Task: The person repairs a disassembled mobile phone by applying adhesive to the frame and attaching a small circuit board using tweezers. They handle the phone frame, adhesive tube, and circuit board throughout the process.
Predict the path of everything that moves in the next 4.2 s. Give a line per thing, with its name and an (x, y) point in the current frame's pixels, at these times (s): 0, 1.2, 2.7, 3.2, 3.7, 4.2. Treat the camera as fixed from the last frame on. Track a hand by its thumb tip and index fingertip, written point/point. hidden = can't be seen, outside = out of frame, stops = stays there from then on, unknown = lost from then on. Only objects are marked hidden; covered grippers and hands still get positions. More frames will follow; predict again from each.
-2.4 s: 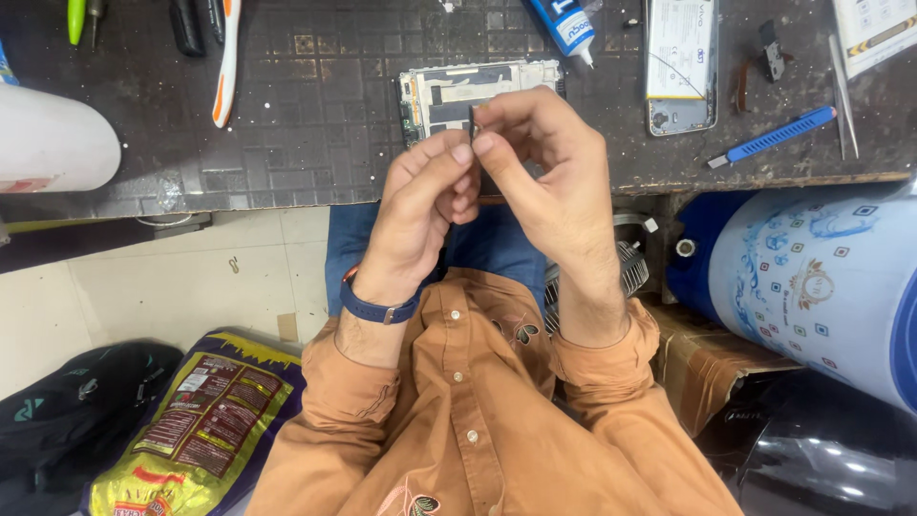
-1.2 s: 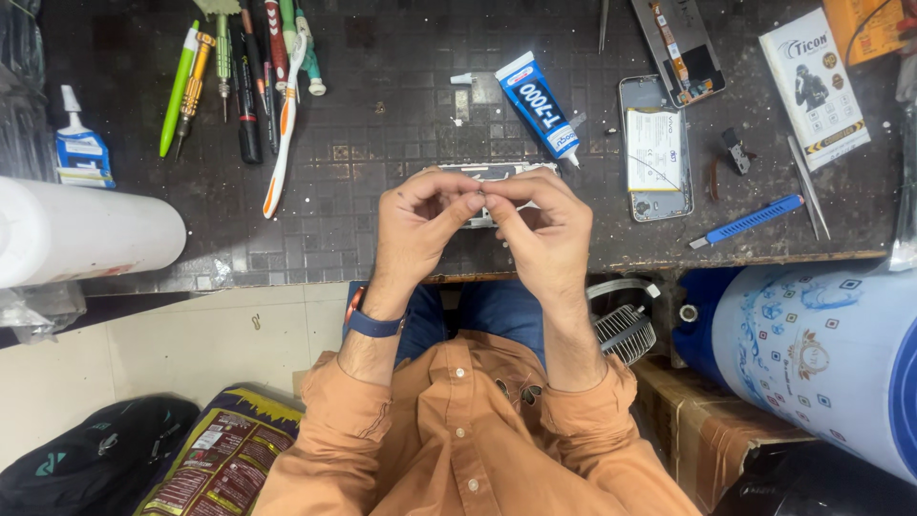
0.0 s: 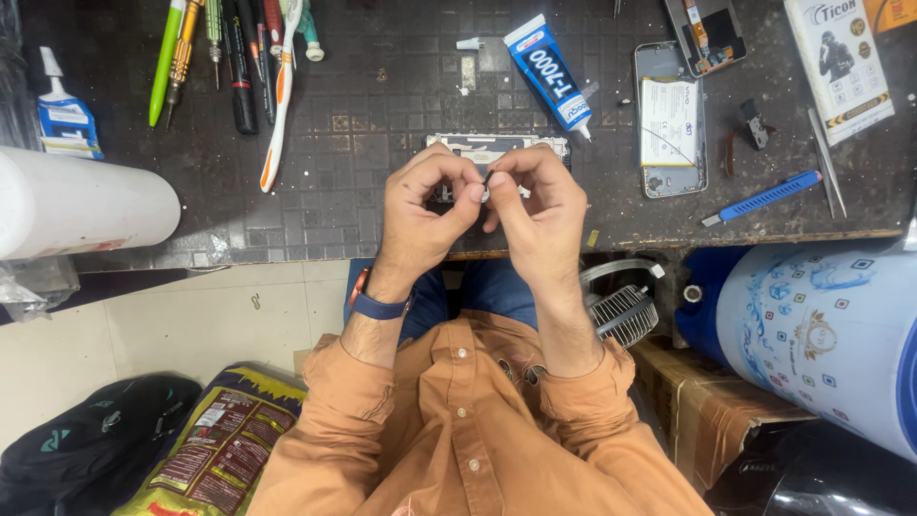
small thin dark circuit strip: (486, 181) (412, 158) (393, 179) (466, 124) (531, 75) hidden
blue and white T-7000 adhesive tube: (549, 75) (549, 75) (549, 75) (644, 70) (659, 128) (640, 134)
left hand: (482, 187)/(476, 183) (401, 158)/(418, 159) (386, 174)/(393, 188) (474, 29)/(489, 51) (517, 61)/(519, 67) (523, 73)/(519, 76)
right hand: (493, 175)/(496, 169) (687, 292)/(700, 282) (642, 185)/(682, 156) (625, 94)/(635, 67) (609, 142)/(630, 112) (621, 139)/(609, 125)

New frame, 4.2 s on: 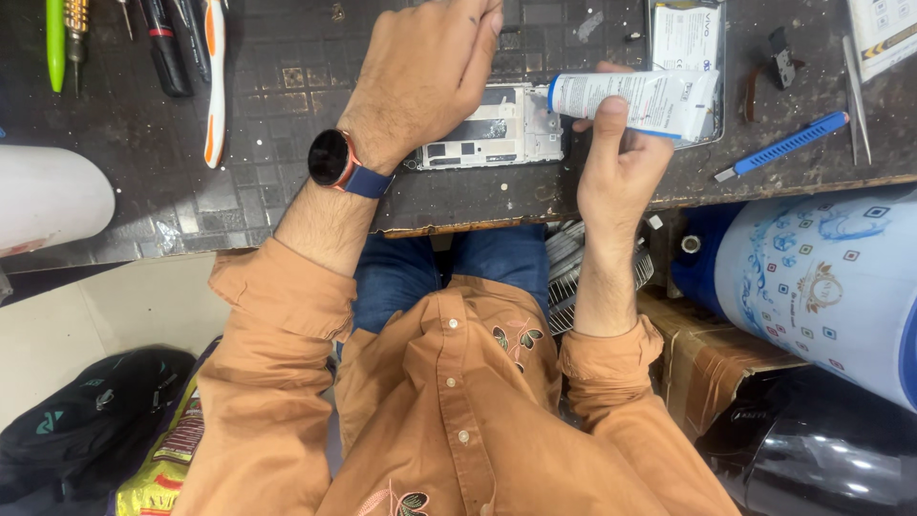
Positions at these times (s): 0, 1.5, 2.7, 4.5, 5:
left hand: (494, 20)/(489, 24) (487, 27)/(476, 38) (487, 32)/(476, 39) (508, 65)/(517, 54) (520, 63)/(523, 62)

